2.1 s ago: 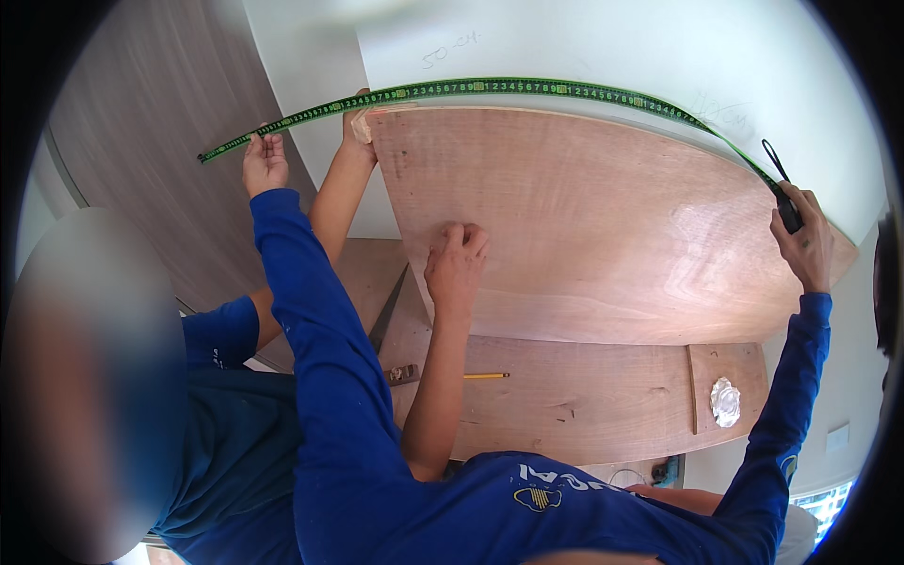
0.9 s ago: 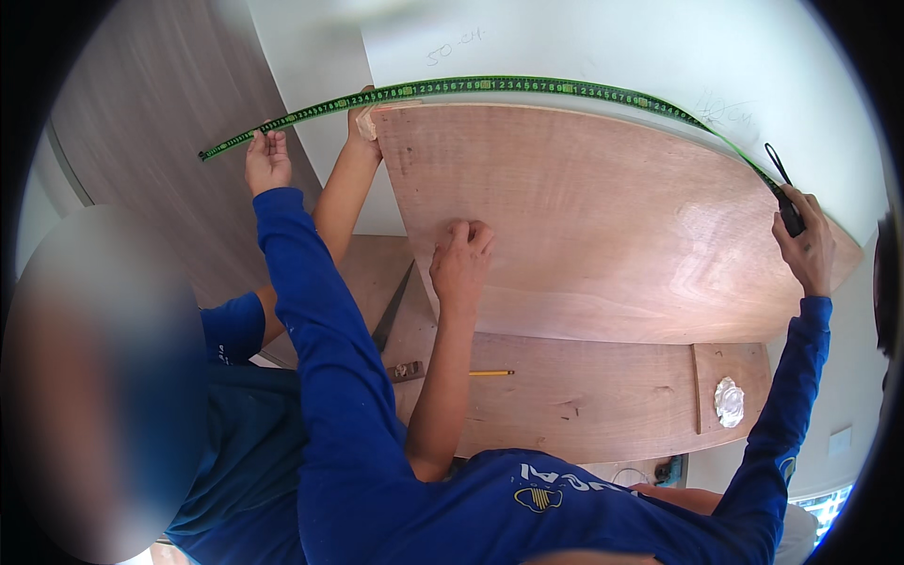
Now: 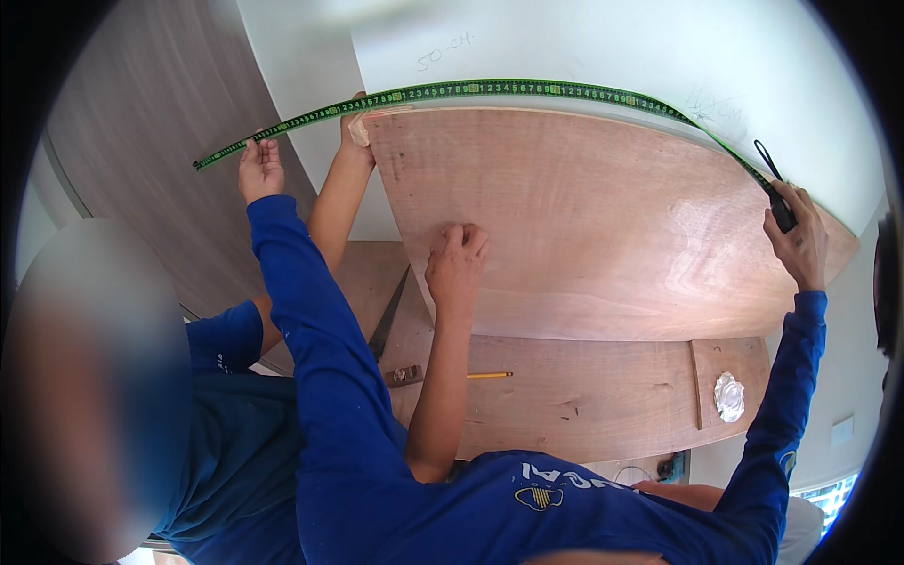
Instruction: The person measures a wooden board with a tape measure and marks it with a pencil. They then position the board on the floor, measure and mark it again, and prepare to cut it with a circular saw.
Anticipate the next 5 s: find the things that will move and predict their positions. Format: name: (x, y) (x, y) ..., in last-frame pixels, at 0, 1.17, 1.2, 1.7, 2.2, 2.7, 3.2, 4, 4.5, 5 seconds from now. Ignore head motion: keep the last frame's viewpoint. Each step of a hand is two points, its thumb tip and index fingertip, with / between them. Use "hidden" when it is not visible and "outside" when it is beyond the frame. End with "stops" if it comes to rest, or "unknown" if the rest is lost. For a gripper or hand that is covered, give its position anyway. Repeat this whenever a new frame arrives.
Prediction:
green tape measure with black case: (781, 212) (783, 221) (783, 221) (782, 218) (782, 217) (781, 217) (781, 219) (775, 275) (657, 402) (538, 437)
left hand: (246, 142)/(252, 137) (248, 145)/(255, 139) (248, 145)/(255, 139) (248, 143)/(255, 138) (251, 142)/(259, 136) (249, 142)/(254, 137) (248, 143)/(254, 138) (254, 131)/(259, 130) (264, 115)/(266, 116) (297, 128)/(303, 129)
right hand: (774, 212)/(777, 181) (775, 220)/(778, 188) (775, 220)/(778, 189) (776, 218)/(779, 186) (776, 220)/(778, 189) (775, 219)/(777, 188) (775, 221)/(777, 190) (772, 287)/(770, 254) (648, 424)/(638, 398) (530, 444)/(517, 433)

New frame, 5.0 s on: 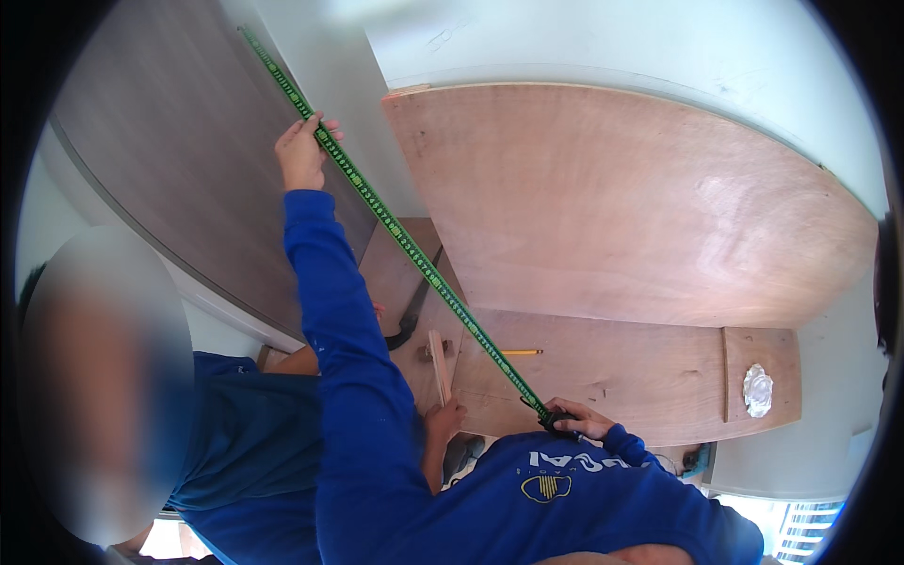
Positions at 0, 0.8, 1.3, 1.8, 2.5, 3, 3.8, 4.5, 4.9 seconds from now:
green tape measure with black case: (559, 422) (533, 392) (447, 374) (416, 337) (351, 282) (374, 278) (323, 216) (297, 210) (297, 203)
left hand: (316, 115)/(322, 115) (411, 249)/(422, 251) (423, 306)/(437, 313) (382, 258)/(402, 275) (351, 210)/(353, 222) (366, 189)/(364, 192) (354, 131)/(343, 154) (352, 113)/(342, 140) (354, 110)/(341, 134)
right hand: (554, 427)/(542, 415) (522, 371)/(508, 375) (451, 337)/(439, 341) (427, 296)/(413, 290) (515, 339)/(514, 323) (517, 314)/(518, 322) (555, 341)/(554, 354) (563, 346)/(561, 357) (571, 346)/(568, 358)

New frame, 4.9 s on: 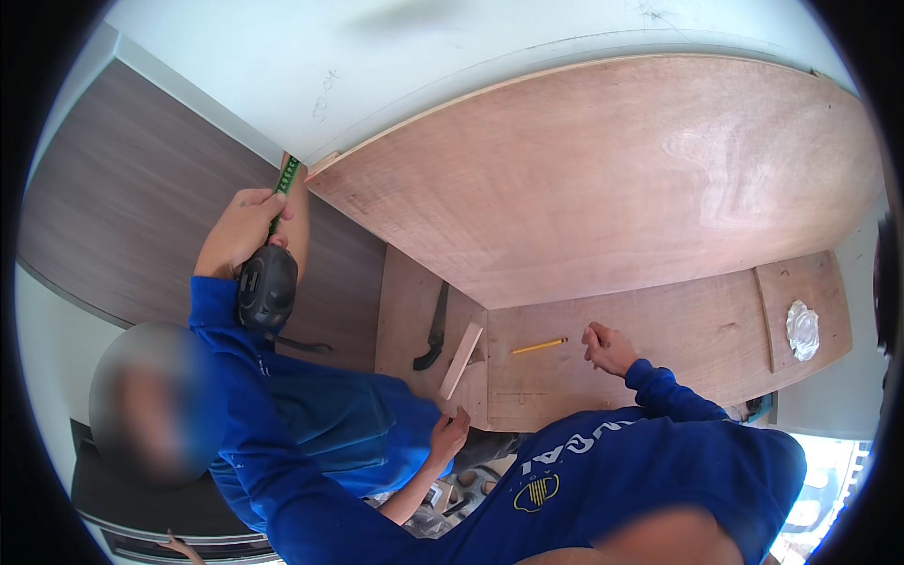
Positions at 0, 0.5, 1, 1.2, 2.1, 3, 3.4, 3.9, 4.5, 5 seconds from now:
green tape measure with black case: (267, 288) (262, 291) (259, 289) (259, 289) (272, 286) (269, 291) (269, 291) (274, 287) (459, 494) (599, 535)
left hand: (285, 192)/(282, 217) (283, 195)/(281, 219) (280, 195)/(278, 219) (280, 195)/(279, 220) (288, 190)/(285, 215) (284, 191)/(284, 218) (285, 193)/(283, 218) (282, 194)/(283, 219) (394, 424)/(415, 432) (538, 514)/(554, 507)
right hand: (586, 332)/(588, 343) (593, 322)/(594, 337) (589, 321)/(590, 335) (590, 322)/(590, 336) (590, 320)/(590, 334) (595, 301)/(595, 315) (595, 303)/(595, 319) (604, 307)/(602, 323) (624, 360)/(622, 373) (598, 491)/(582, 492)

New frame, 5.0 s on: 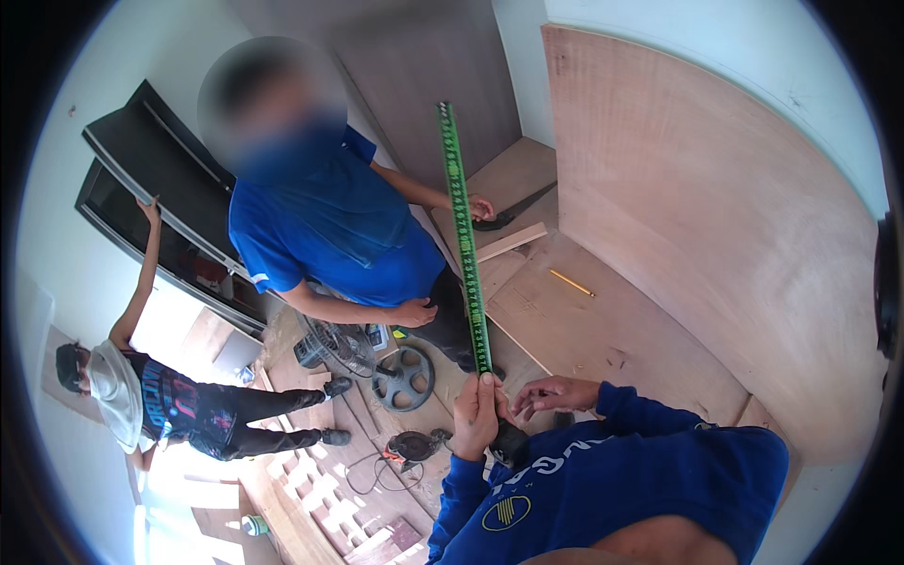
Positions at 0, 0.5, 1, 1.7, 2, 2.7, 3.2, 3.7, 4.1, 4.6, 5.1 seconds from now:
green tape measure with black case: (508, 442) (452, 443) (433, 463) (452, 461) (441, 450) (412, 439) (379, 498) (383, 494) (440, 415) (511, 290) (508, 312)
yellow pencil: hidden hidden hidden hidden hidden hidden hidden hidden (450, 458) (481, 411) (514, 358)
left hand: (486, 377)/(499, 385) (398, 424)/(413, 418) (360, 469)/(373, 461) (420, 522)/(424, 525) (449, 517)/(455, 521) (420, 506)/(424, 507) (343, 492)/(346, 493) (361, 486)/(363, 483) (364, 476)/(367, 473) (363, 473)/(367, 472) (369, 470)/(373, 471)
right hand: (535, 408)/(519, 404) (458, 464)/(428, 426) (430, 483)/(413, 466) (442, 473)/(441, 464) (427, 462)/(429, 456) (405, 454)/(405, 449) (372, 504)/(372, 499) (367, 496)/(367, 480) (432, 403)/(440, 390) (505, 257)/(510, 265) (509, 284)/(512, 291)

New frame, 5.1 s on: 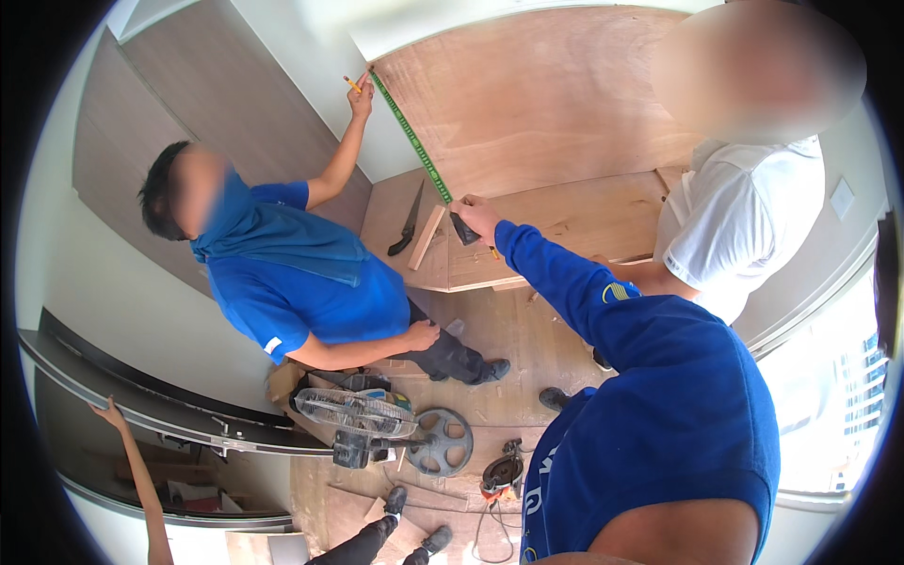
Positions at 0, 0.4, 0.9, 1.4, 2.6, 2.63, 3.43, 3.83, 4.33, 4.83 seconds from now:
green tape measure with black case: (465, 226) (473, 224) (490, 249) (515, 342) (387, 177) (386, 170) (331, 118) (339, 111) stops
yellow pencil: (494, 251) (501, 252) (519, 283) (546, 368) hidden hidden (491, 29) (487, 33) stops
left hand: (491, 493)/(494, 494) (489, 490)/(494, 491) (487, 484)/(494, 485) (490, 483)/(499, 484) (365, 152)/(374, 157) (364, 146)/(372, 151) (333, 91)/(330, 104) stops
right hand: (450, 206)/(455, 213) (458, 205)/(461, 209) (476, 237)/(479, 241) (499, 322)/(503, 330) (411, 160)/(405, 147) (416, 152)/(410, 139) (480, 26)/(480, 25) (474, 33)/(475, 28) stops

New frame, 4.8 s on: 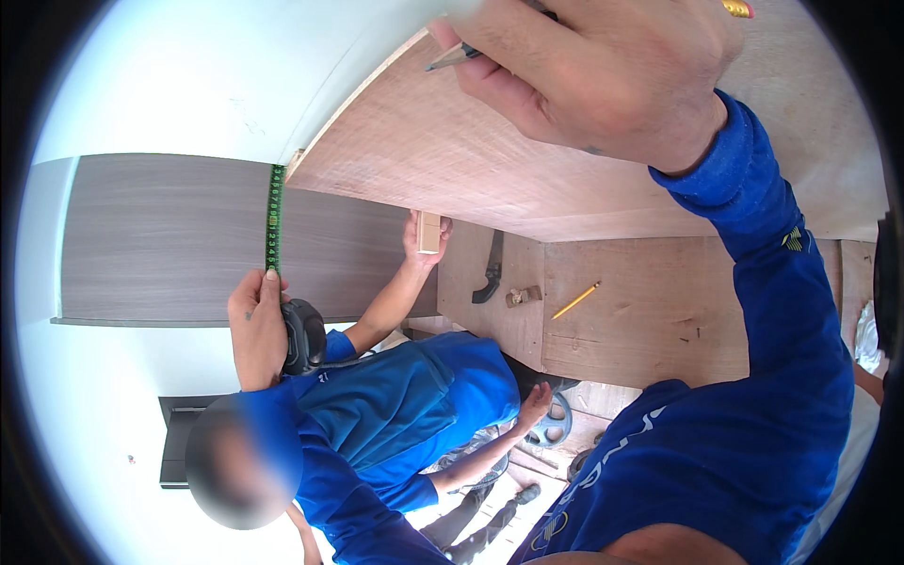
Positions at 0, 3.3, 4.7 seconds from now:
green tape measure with black case: (302, 336) outside outside
left hand: (269, 271)/(283, 290) outside outside
right hand: (496, 12)/(528, 5) outside (546, 550)/(548, 546)

